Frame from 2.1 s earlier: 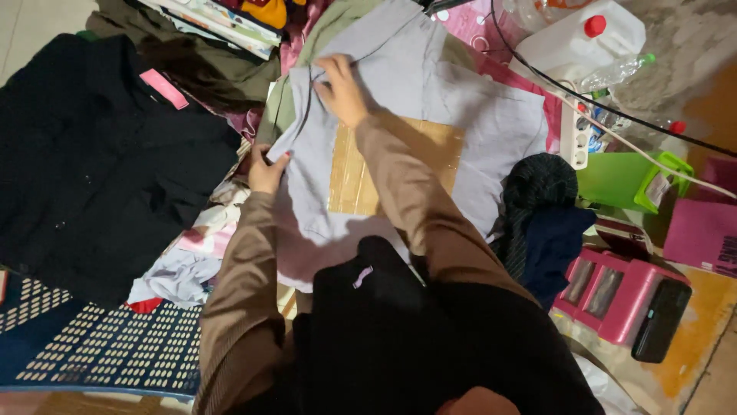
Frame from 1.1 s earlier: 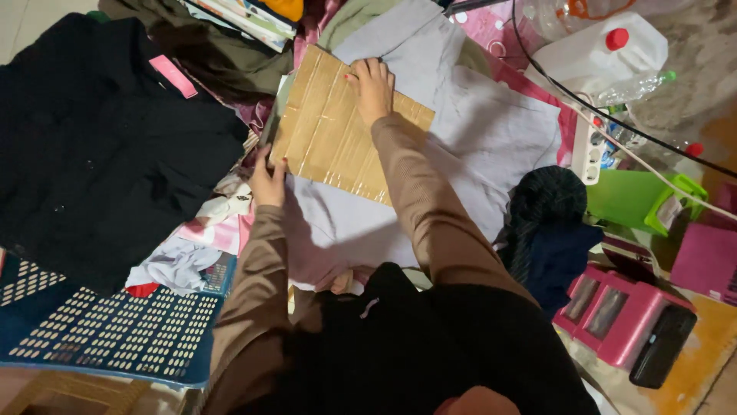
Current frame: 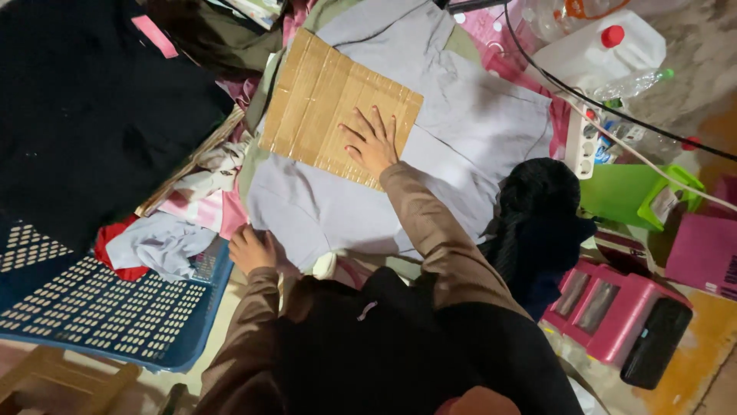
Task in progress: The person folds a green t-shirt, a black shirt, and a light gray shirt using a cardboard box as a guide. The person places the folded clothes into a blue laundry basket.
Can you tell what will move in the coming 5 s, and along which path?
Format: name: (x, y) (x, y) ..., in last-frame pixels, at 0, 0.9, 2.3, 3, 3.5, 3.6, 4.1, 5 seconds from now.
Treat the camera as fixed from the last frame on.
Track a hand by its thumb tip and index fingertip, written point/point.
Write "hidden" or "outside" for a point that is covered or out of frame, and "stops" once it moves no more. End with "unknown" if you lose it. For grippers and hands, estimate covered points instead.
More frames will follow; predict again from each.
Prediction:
light gray button shirt: (409, 156) (427, 147) (415, 150) (423, 153) (420, 146) (424, 145) (413, 144) (411, 133)
flat cardboard sheet: (340, 113) (348, 100) (354, 86) stops
left hand: (267, 230)/(247, 222) (322, 153)/(321, 164) (338, 147)/(330, 117) (336, 150)/(329, 121) (338, 148)/(330, 118) (337, 148)/(330, 118) (340, 147)/(332, 117) (339, 141)/(333, 104)
right hand: (346, 150)/(338, 125) (345, 150)/(336, 124) (490, 228)/(501, 217) (469, 257)/(475, 251) (498, 190)/(505, 182) (464, 199)/(476, 191) (490, 229)/(487, 230) (496, 165)/(499, 166)

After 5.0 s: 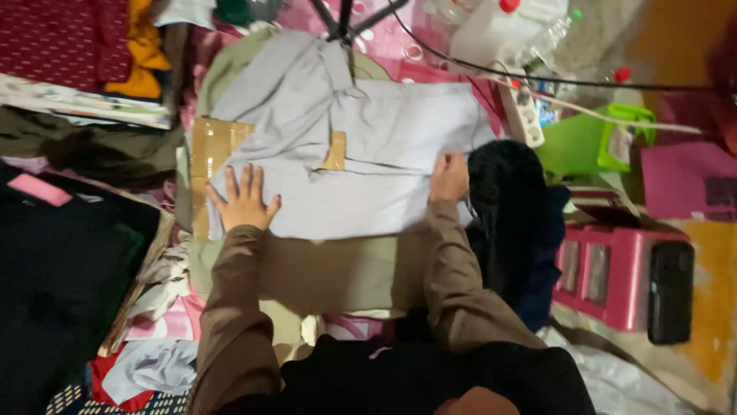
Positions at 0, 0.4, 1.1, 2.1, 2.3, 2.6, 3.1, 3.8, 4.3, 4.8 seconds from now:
light gray button shirt: (346, 159) (332, 159) (348, 153) (352, 163) (350, 165) (350, 167) (353, 186) (360, 185) (367, 191) (372, 189)
left hand: (278, 196)/(257, 166) (266, 195)/(258, 165) (232, 199)/(229, 183) (276, 195)/(256, 164) (275, 195)/(257, 165) (274, 194)/(255, 163) (259, 195)/(250, 170) (338, 198)/(336, 177) (331, 199)/(329, 188) (318, 171)/(298, 153)
right hand: (441, 156)/(444, 155) (327, 68)/(333, 72) (434, 183)/(442, 186) (348, 47)/(352, 48) (349, 41)/(349, 46) (345, 45)/(343, 41) (315, 262)/(293, 238) (347, 241)/(345, 237) (485, 180)/(508, 169) (472, 154)/(483, 142)

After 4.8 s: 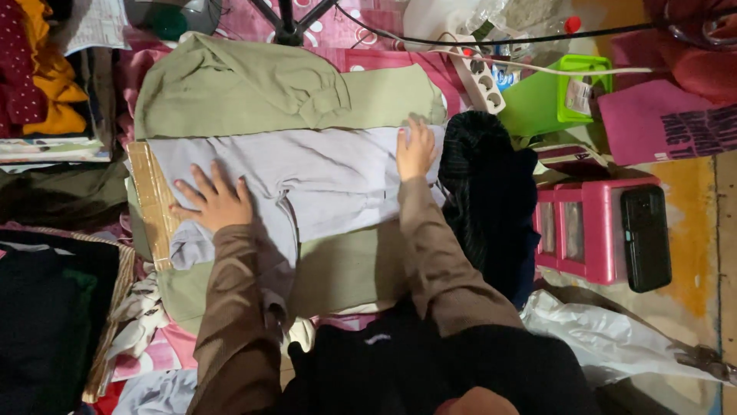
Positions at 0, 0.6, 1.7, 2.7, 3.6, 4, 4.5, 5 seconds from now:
light gray button shirt: (305, 188) (297, 185) (305, 179) (303, 195) (215, 205) (203, 208) (208, 213) (251, 250)
flat cardboard sheet: (153, 205) (153, 205) (153, 205) (153, 205) (153, 205) (153, 205) (98, 187) (207, 224)
left hand: (243, 180)/(218, 165) (242, 185)/(213, 165) (231, 212)/(239, 197) (302, 209)/(290, 184) (292, 210)/(275, 190) (288, 240)/(271, 225) (226, 253)/(207, 250) (217, 283)/(194, 290)
right hand: (404, 133)/(413, 119) (341, 213)/(347, 189) (359, 212)/(365, 199) (409, 197)/(396, 194) (226, 248)/(214, 224) (260, 183)/(244, 161) (281, 164)/(287, 154) (313, 238)/(316, 233)

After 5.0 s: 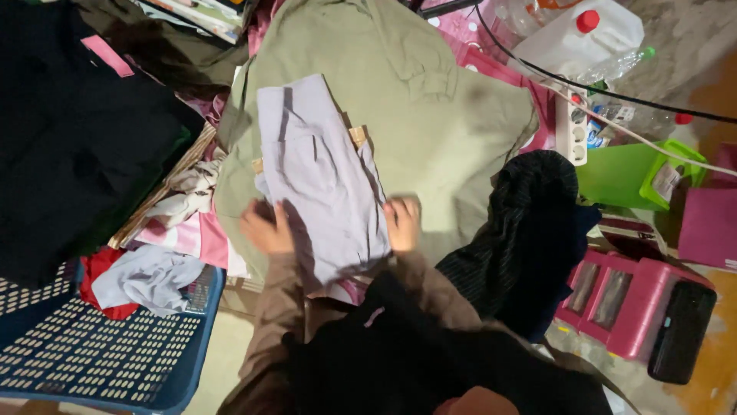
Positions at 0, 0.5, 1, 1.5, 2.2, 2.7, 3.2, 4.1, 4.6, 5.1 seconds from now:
light gray button shirt: (325, 190) (318, 187) (321, 196) (330, 207) (325, 204) (326, 206) (334, 210) (351, 120) (349, 161) (337, 162)
flat cardboard sheet: (355, 138) (356, 138) (335, 137) (312, 136) (295, 138) (308, 135) (318, 135) (345, 124) (315, 230) (314, 227)
left hand: (281, 204)/(258, 201) (250, 158)/(242, 138) (281, 166)/(297, 154) (270, 169)/(277, 159) (293, 201)/(284, 201) (281, 196)/(275, 192) (286, 158)/(281, 160) (277, 153)/(257, 119) (294, 209)/(293, 192) (322, 210)/(324, 211)
right hand: (384, 207)/(387, 204) (363, 136)/(359, 114) (343, 159)/(326, 154) (364, 143)/(353, 137) (300, 147)/(302, 137) (341, 133)/(346, 124) (357, 131)/(359, 134) (435, 123)/(443, 105) (373, 231)/(364, 223) (371, 116)/(375, 100)

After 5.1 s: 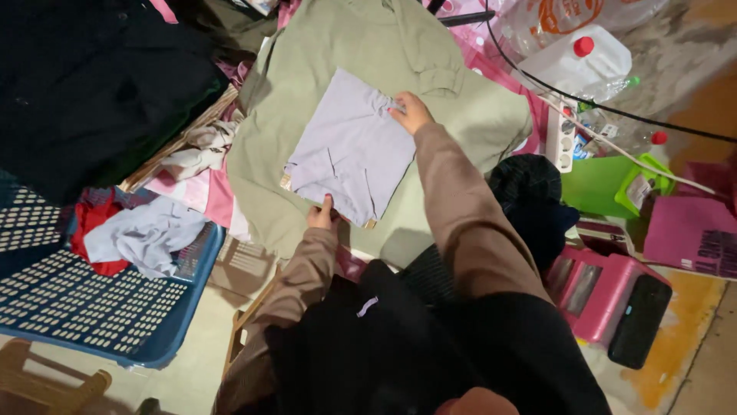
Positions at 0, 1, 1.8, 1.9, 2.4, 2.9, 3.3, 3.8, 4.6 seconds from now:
light gray button shirt: (351, 150) (163, 94) (174, 70) (179, 71) (180, 55) (161, 66) (161, 66) (163, 84) (155, 84)
flat cardboard sheet: (322, 207) (25, 171) (42, 98) (57, 106) (42, 131) (103, 180) (177, 237) (264, 193) (264, 193)
left hand: (328, 195)/(328, 197) (122, 158)/(91, 129) (95, 121)/(99, 127) (98, 119)/(101, 127) (3, 146)/outside unknown
right hand: (390, 111)/(396, 97) (282, 45)/(269, 4) (252, 2)/(245, 5) (253, 5)/(249, 7) outside (236, 1)/outside (311, 165)/(310, 149) (274, 8)/(276, 13) (228, 2)/outside

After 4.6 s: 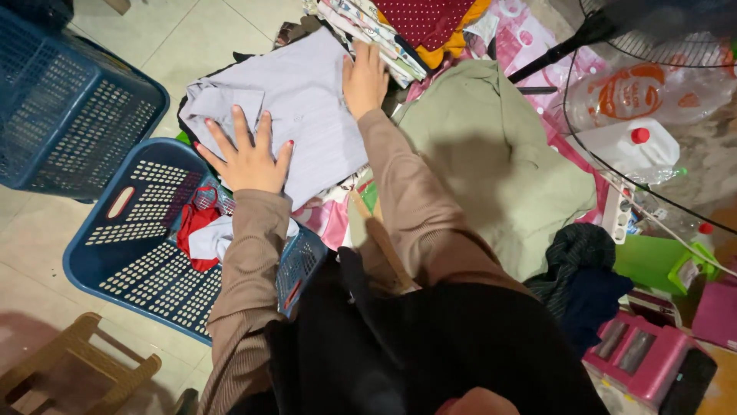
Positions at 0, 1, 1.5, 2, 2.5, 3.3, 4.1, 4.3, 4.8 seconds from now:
light gray button shirt: (282, 115) (295, 119) (288, 133) stops
flat cardboard sheet: (374, 213) (374, 213) (374, 213) (444, 228) (445, 184) (442, 173) (439, 166) stops
green long-sleeved shirt: (478, 173) (478, 173) (478, 173) (478, 173) (478, 173) (478, 173) (478, 173) (517, 181) (547, 195)
left hand: (290, 145)/(267, 114) (286, 149)/(264, 117) (295, 180)/(278, 163) (366, 201)/(359, 192) (362, 193)/(354, 182) (372, 166)/(364, 156) (358, 224)/(344, 222) (351, 243)/(340, 240) (363, 290)/(365, 282)
right hand: (342, 60)/(349, 45) (351, 89)/(358, 85) (425, 142)/(431, 137) (440, 173)/(445, 173) (421, 135)/(420, 124) (440, 126)/(439, 115) (410, 182)/(406, 159) (406, 184)/(403, 161) (403, 182)/(403, 158)

